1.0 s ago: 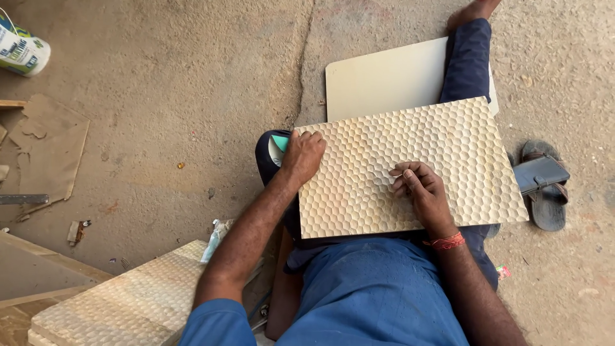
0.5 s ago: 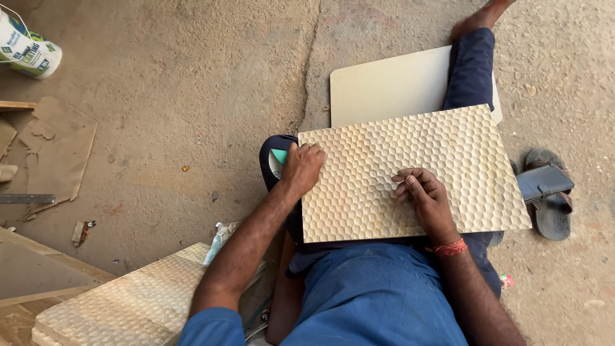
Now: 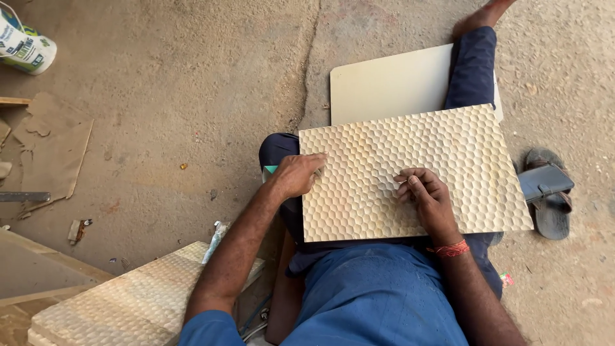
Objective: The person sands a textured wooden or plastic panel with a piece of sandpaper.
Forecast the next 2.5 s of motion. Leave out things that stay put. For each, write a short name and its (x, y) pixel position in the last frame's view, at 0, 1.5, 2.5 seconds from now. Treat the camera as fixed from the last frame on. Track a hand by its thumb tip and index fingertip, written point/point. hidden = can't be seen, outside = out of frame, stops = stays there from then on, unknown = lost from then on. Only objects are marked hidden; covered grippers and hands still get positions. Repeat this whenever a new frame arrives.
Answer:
honeycomb-textured rectangular panel: (411, 175) (377, 181) (364, 181)
green sandpaper piece: (270, 173) (323, 205) (299, 197)
left hand: (313, 177)/(320, 167) (311, 135)/(292, 120) (299, 146)/(305, 130)
right hand: (412, 178)/(402, 172) (356, 202)/(356, 173) (355, 192)/(336, 175)

